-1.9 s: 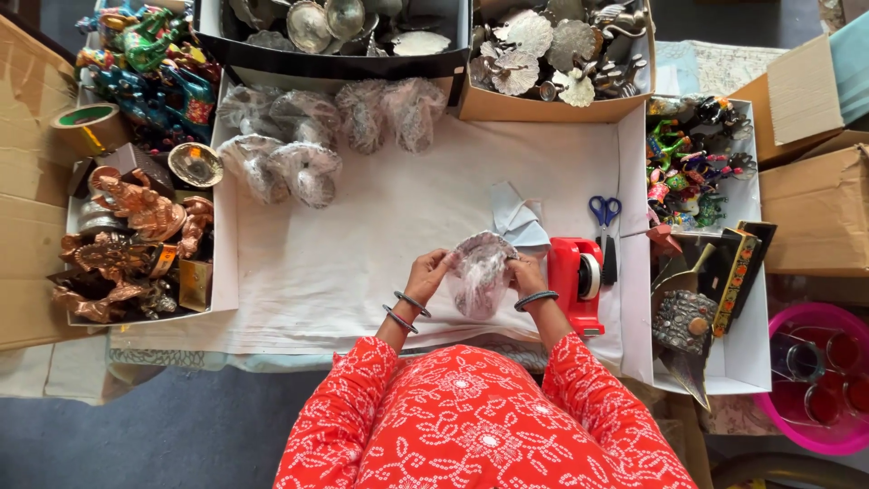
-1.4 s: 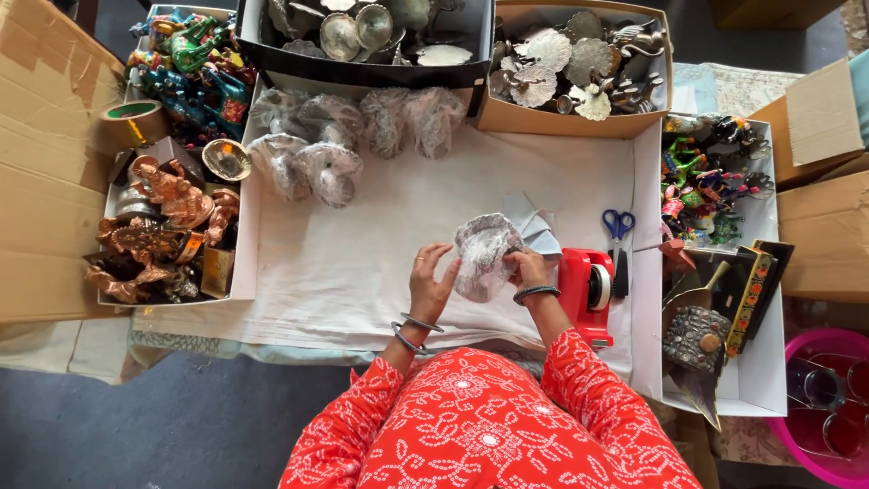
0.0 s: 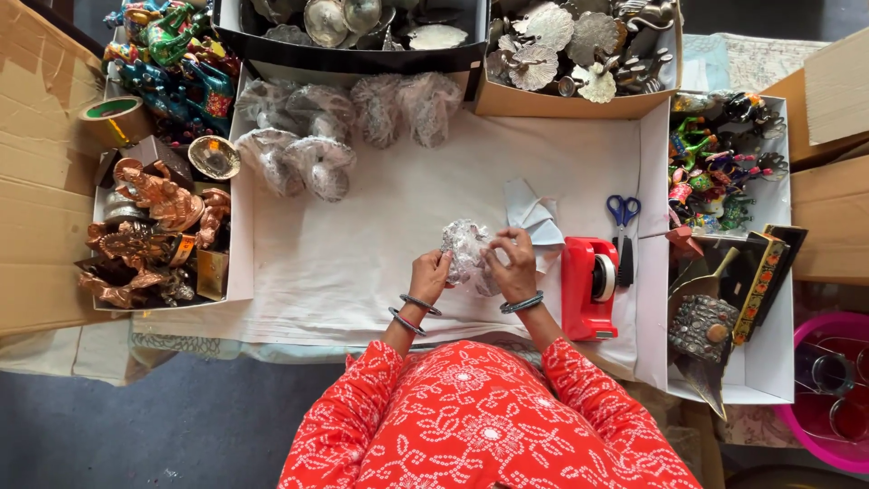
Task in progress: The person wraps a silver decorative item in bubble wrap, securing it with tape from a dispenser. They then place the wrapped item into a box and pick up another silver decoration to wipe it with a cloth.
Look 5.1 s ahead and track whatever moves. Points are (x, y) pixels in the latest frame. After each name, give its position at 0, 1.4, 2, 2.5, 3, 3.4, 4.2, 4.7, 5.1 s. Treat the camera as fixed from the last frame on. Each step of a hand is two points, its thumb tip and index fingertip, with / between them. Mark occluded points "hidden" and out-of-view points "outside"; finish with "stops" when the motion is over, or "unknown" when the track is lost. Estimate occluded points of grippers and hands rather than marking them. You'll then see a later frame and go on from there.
silver decorative item in bubble wrap: (468, 255) (481, 253) (480, 248) (484, 244) (494, 236) (497, 237) stops
left hand: (451, 250)/(452, 267) (486, 259)/(486, 249) (495, 259)/(485, 251) (491, 255)/(485, 244) (496, 254)/(483, 235) (499, 248)/(485, 233) (501, 249)/(488, 234) (502, 253)/(490, 238) (509, 258)/(495, 241)
right hand: (482, 252)/(491, 247) (500, 258)/(492, 249) (499, 253)/(503, 247) (497, 252)/(501, 244) (607, 291)/(607, 287) (616, 313)/(614, 314) (606, 339)/(603, 342) (619, 340)/(618, 344) (521, 261)/(525, 258)

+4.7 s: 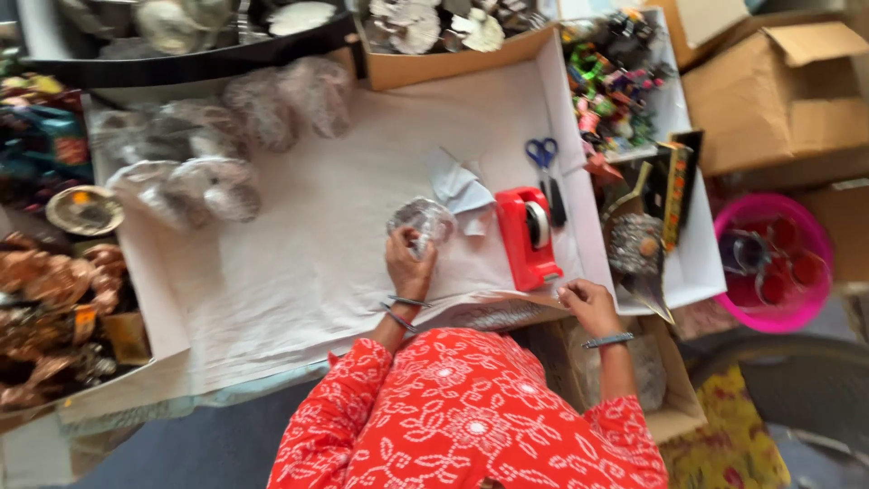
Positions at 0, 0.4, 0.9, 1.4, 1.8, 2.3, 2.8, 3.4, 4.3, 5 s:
left hand: (428, 240)/(411, 228) (436, 243)/(417, 230) (440, 242)/(423, 232) (443, 246)/(430, 236) (442, 248)/(436, 234) (431, 247)/(429, 234) (427, 245)/(427, 235) (434, 253)/(429, 239) (428, 250)/(422, 239) (414, 256)/(396, 225)
right hand: (561, 290)/(561, 293) (447, 245)/(451, 240) (437, 239)/(443, 229) (439, 237)/(458, 220) (443, 243)/(450, 218) (439, 242)/(443, 217) (436, 242)/(450, 219) (438, 245)/(439, 230) (448, 235)/(444, 221) (440, 235)/(436, 230)

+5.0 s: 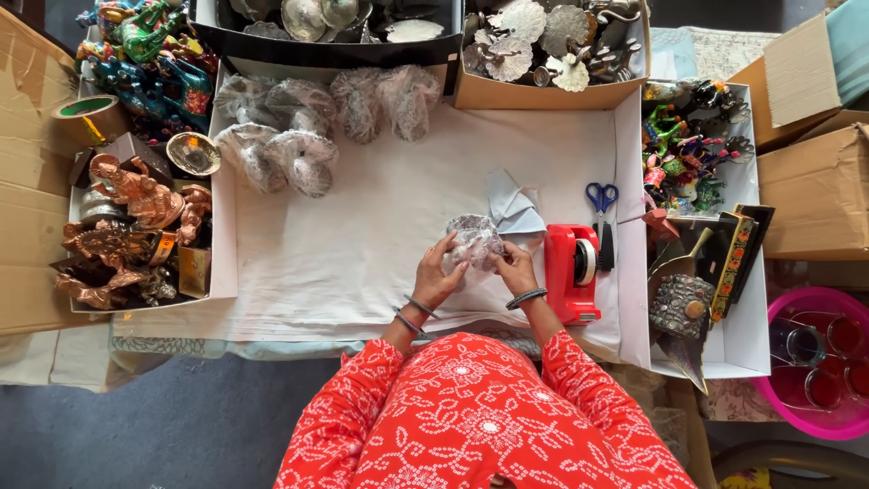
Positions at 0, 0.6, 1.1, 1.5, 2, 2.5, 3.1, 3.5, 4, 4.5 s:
silver decorative item in bubble wrap: (474, 244) (455, 204) (430, 195) (426, 209) (426, 211) (429, 226) (439, 231) (436, 235) (436, 239) (438, 247)
left hand: (465, 265)/(455, 232) (389, 254)/(385, 248) (387, 207)/(375, 187) (413, 209)/(417, 211) (411, 211)/(416, 213) (412, 224)/(418, 222) (421, 227)/(427, 226) (426, 226)/(429, 226) (426, 232)/(429, 230) (428, 238)/(432, 233)
right hand: (490, 254)/(488, 248) (484, 196)/(478, 192) (456, 173)/(447, 165) (452, 183)/(441, 178) (450, 181)/(441, 173) (446, 208)/(441, 197) (452, 214)/(449, 204) (450, 217)/(447, 208) (447, 223)/(447, 214) (453, 226)/(452, 219)

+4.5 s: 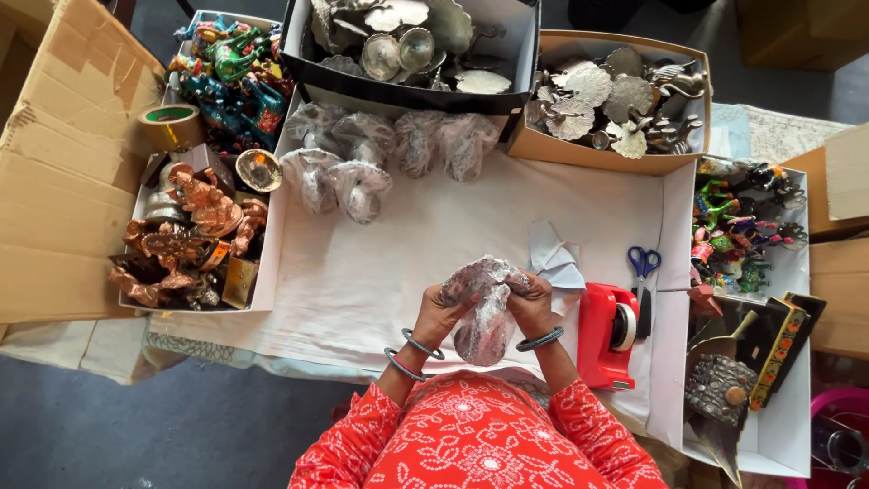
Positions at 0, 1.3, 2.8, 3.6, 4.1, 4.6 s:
left hand: (476, 298)/(480, 292) (482, 305)/(484, 296) (482, 299)/(485, 293) (483, 297)/(485, 288) (490, 273)/(489, 270) (494, 281)/(494, 275)
right hand: (500, 287)/(500, 280) (502, 288)/(506, 284) (509, 302)/(512, 265) (503, 314)/(502, 308) (531, 293)/(532, 289) (509, 275)/(515, 277)

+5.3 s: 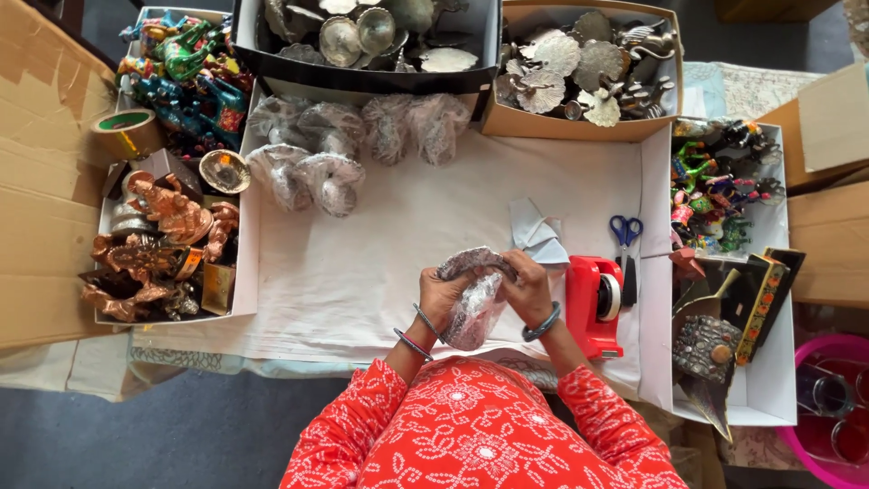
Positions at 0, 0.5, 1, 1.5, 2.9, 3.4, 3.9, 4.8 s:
silver decorative item in bubble wrap: (474, 296) (482, 292) (493, 296) (497, 297) (503, 309) (504, 314) (502, 312) (505, 307)
left hand: (480, 272)/(479, 265) (486, 271)/(483, 262) (496, 273)/(493, 264) (501, 273)/(498, 266) (512, 288)/(509, 286) (514, 292)/(509, 290) (510, 282)/(507, 286) (508, 277)/(499, 282)
right hand: (496, 271)/(494, 256) (548, 289)/(551, 278) (628, 339)/(629, 337) (631, 369)/(627, 372) (522, 283)/(531, 281) (516, 284)/(531, 283) (523, 287)/(528, 286) (531, 283)/(529, 281)

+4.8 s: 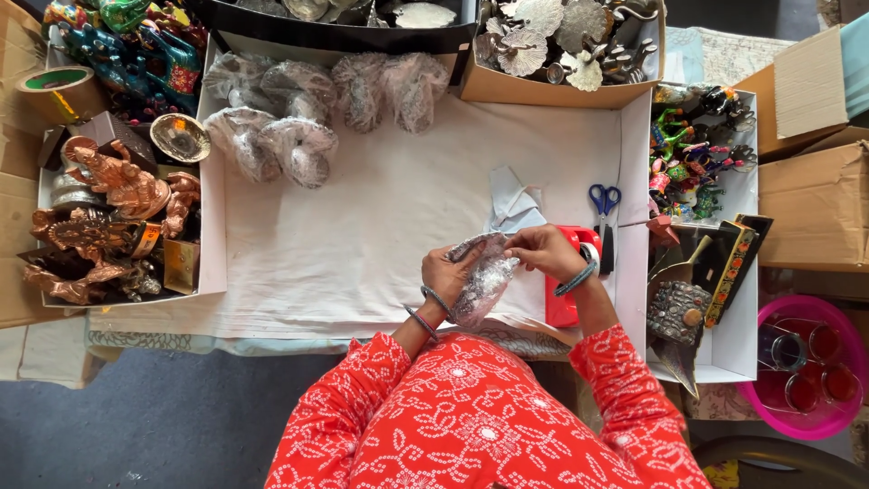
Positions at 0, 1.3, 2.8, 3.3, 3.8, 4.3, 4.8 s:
left hand: (484, 246)/(475, 252) (470, 244)/(474, 248) (457, 239)/(465, 240) (456, 222)/(450, 208) (485, 249)/(481, 251) (482, 249)/(478, 251) (489, 249)/(484, 253)
right hand: (507, 252)/(505, 250) (500, 252)/(520, 251) (492, 243)/(494, 240) (496, 248)/(494, 244) (490, 260)/(497, 242) (598, 297)/(598, 298) (588, 306)/(589, 307)

